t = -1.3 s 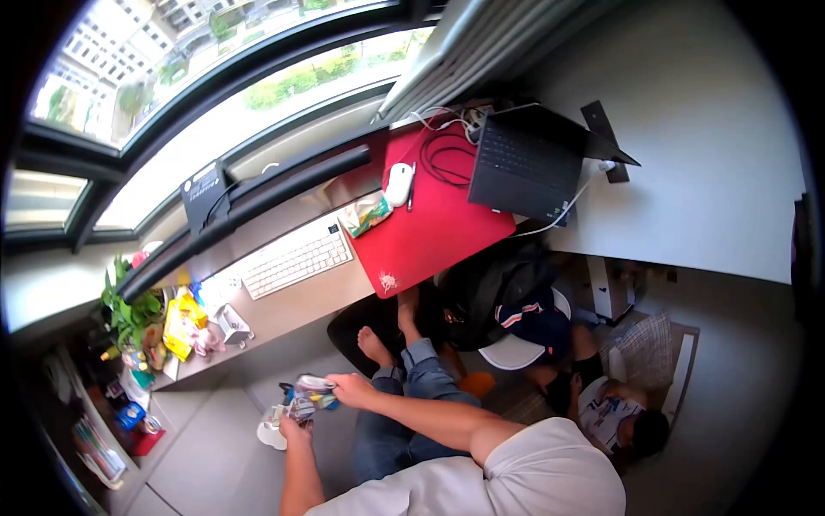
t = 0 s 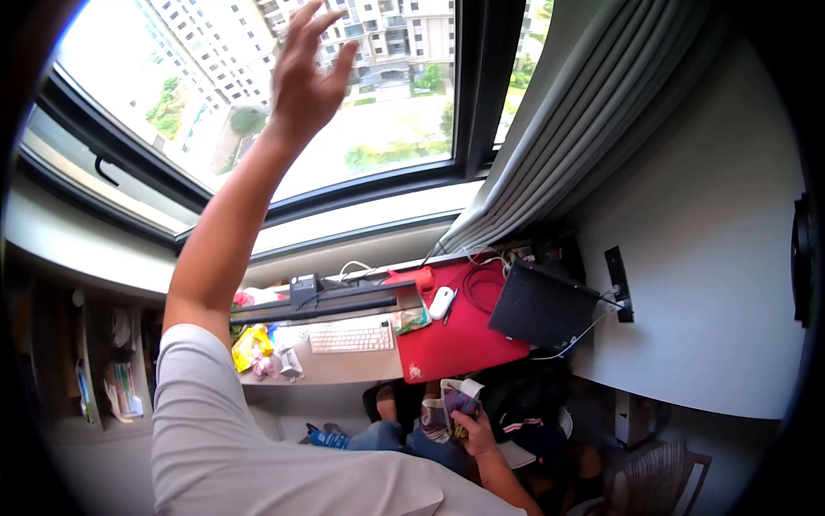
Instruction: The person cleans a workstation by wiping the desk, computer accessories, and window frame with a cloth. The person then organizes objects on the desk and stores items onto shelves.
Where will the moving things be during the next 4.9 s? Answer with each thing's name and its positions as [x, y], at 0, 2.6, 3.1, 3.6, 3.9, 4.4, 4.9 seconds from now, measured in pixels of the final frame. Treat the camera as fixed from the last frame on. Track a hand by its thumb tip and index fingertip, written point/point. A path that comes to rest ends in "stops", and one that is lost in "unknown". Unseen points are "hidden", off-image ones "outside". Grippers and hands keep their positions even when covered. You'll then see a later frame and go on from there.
purple patterned cleaning cloth: [450, 408] [507, 161] outside outside [535, 23] [576, 167] [531, 162]
left hand: [359, 47]/[346, 15] [510, 15]/outside unknown
right hand: [455, 413]/[458, 389] [511, 149]/[514, 145] outside outside [531, 8]/[536, 10] [548, 174]/[551, 171] [524, 168]/[533, 168]

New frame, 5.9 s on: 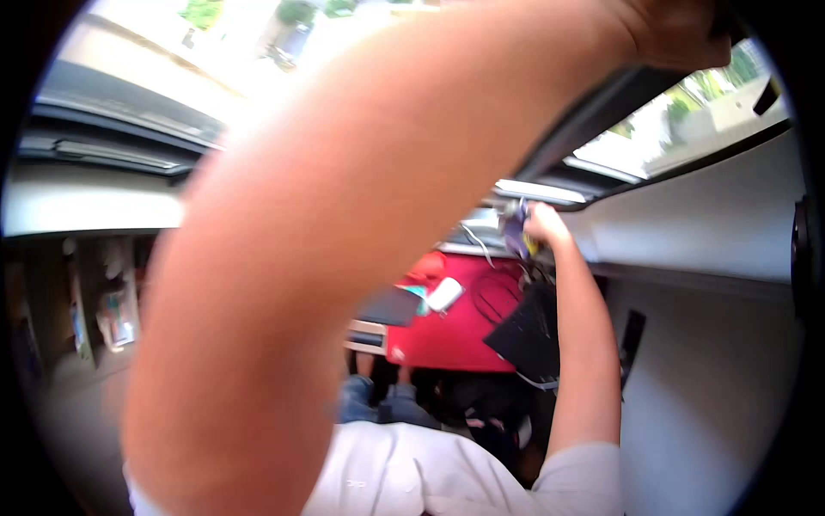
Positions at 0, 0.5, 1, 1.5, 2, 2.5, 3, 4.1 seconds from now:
purple patterned cleaning cloth: [560, 215] [542, 266] [494, 364] [444, 479] [416, 461] [415, 450] [401, 418] [342, 401]
gray curtain: [683, 226] [683, 226] [683, 226] hidden [704, 242] [659, 331] hidden hidden

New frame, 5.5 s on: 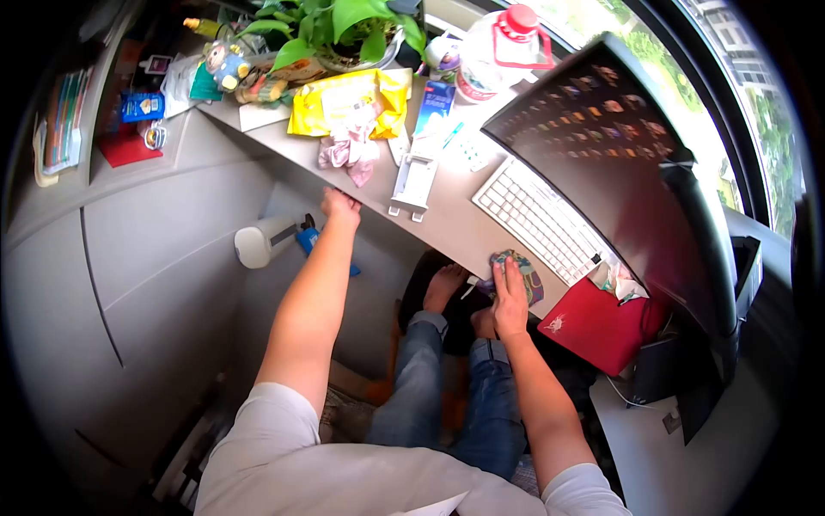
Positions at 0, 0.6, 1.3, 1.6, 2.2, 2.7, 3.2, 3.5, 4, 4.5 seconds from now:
purple patterned cleaning cloth: [516, 275] [512, 266] [514, 268] [505, 277] [491, 264] [490, 277] [494, 283] [476, 273] [503, 185] [487, 117]
left hand: [324, 184]/[340, 182] [304, 164]/[315, 171] [306, 165]/[321, 171] [312, 154]/[328, 160] [316, 169]/[323, 175] [407, 201]/[409, 189] [475, 168]/[477, 159] [453, 169]/[455, 166] [389, 246]/[401, 239] [380, 234]/[391, 221]
right hand: [502, 289]/[497, 263] [485, 284]/[494, 254] [489, 287]/[494, 259] [481, 285]/[490, 263] [480, 282]/[489, 248] [476, 281]/[487, 252] [475, 283]/[491, 260] [467, 287]/[484, 270] [478, 140]/[486, 140] [481, 132]/[494, 123]

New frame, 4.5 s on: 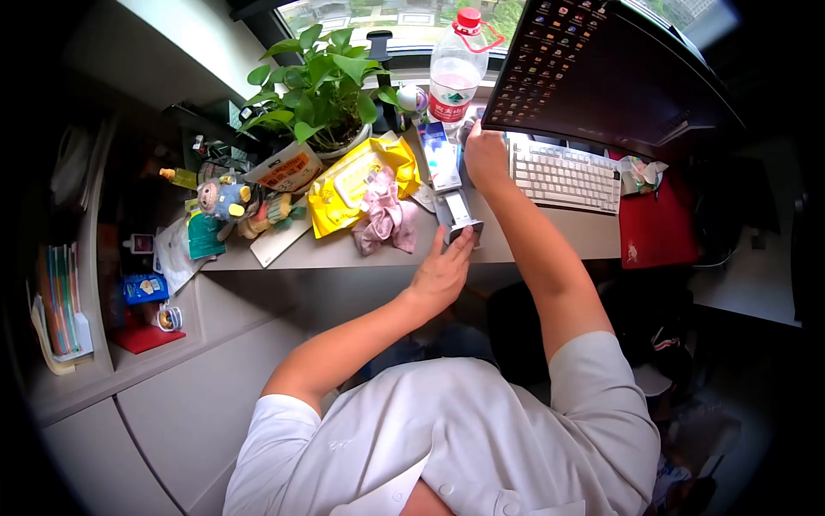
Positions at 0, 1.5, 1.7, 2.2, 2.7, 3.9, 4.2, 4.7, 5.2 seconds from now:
purple patterned cleaning cloth: [472, 128] [486, 305] [502, 313] [488, 279] [495, 249] [516, 229] [520, 241] stops
silver phone stand: [458, 219] [474, 225] [474, 225] [490, 219] [488, 177] stops
pill blister pack: hidden [475, 266] [453, 244] [467, 251] [470, 204] [464, 211] [464, 211] [464, 219] [442, 171]
pink cloth: [384, 213] [384, 213] [384, 213] [384, 213] [384, 213] [384, 213] [388, 203] [340, 304] [354, 310]
left hand: [462, 270]/[463, 254] [466, 265]/[470, 256] [448, 241]/[449, 237] [473, 236]/[475, 235] [463, 195]/[463, 193] [439, 240]/[432, 213] [399, 234]/[383, 212] [330, 283]/[333, 280] [345, 291]/[349, 294]
right hand: [476, 141]/[480, 130] [504, 300]/[500, 287] [505, 288]/[507, 282] [490, 238]/[496, 225] [510, 223]/[515, 212] [508, 240]/[519, 215] [465, 240]/[471, 221] [466, 232]/[476, 212] [443, 184]/[452, 162]

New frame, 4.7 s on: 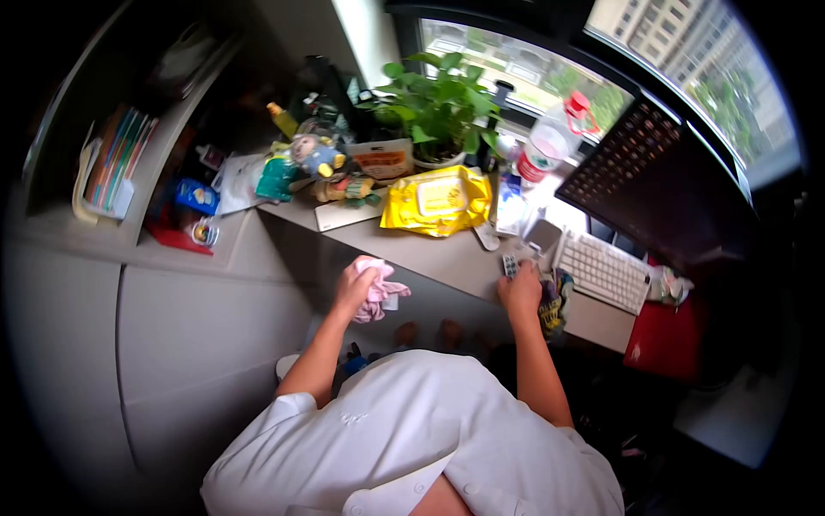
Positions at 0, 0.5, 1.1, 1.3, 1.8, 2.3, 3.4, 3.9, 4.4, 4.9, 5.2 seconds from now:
pill blister pack: [511, 264] [511, 217] hidden hidden hidden hidden hidden hidden hidden hidden hidden
pink cloth: [378, 290] [387, 301] [367, 328] [382, 303] [300, 316] [171, 284] [253, 258] [242, 293] [232, 307] [216, 308] [195, 296]
yellow wet wipes pack: [437, 200] [437, 200] [429, 208] [423, 244] [301, 262] [139, 132] [151, 137] stops
white plastic pouch: [239, 182] [239, 182] [239, 182] [239, 182] [239, 182] [239, 182] [213, 184] [210, 272] [196, 283] [183, 272] [144, 250]
teal and white pouch: [276, 177] [276, 177] [276, 177] [276, 177] [276, 177] [276, 177] [276, 177] [276, 177] [282, 188] [162, 218] [141, 262]
left hand: [379, 268]/[381, 268] [386, 281]/[387, 285] [364, 298]/[364, 296] [383, 269]/[382, 266] [265, 293]/[284, 279] [137, 274]/[149, 262] [237, 235]/[239, 237] [217, 283]/[221, 281] [206, 297]/[204, 295] [188, 287]/[197, 284] [173, 278]/[180, 272]
right hand: [507, 277]/[521, 264] [507, 228]/[520, 213] [474, 201]/[482, 199] [464, 236]/[473, 237] [332, 257]/[334, 239] [139, 116]/[149, 108] [217, 171]/[212, 167] [287, 178]/[269, 183] [296, 177]/[277, 182] [192, 198]/[185, 197] [168, 232]/[165, 231]

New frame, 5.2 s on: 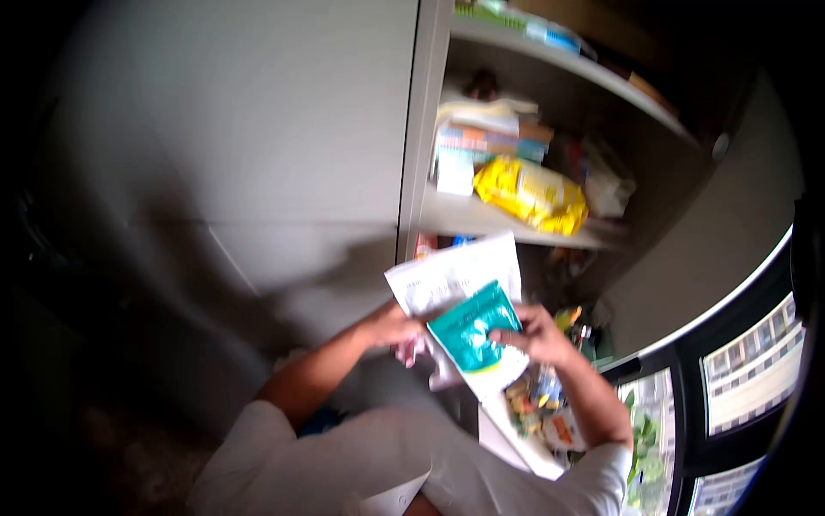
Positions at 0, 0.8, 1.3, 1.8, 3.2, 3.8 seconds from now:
pink cloth: [410, 350] [349, 378] [322, 390] hidden [519, 383] [449, 338]
white plastic pouch: [451, 277] outside outside hidden hidden hidden
teal and white pouch: [480, 335] outside outside hidden hidden hidden
plush doll in clear case: [547, 384] [547, 384] [547, 384] [547, 384] [556, 360] [468, 303]
left hand: [432, 331]/[436, 330] [298, 380]/[301, 394] [311, 358]/[318, 367] unknown
right hand: [499, 333]/[491, 318] outside outside unknown

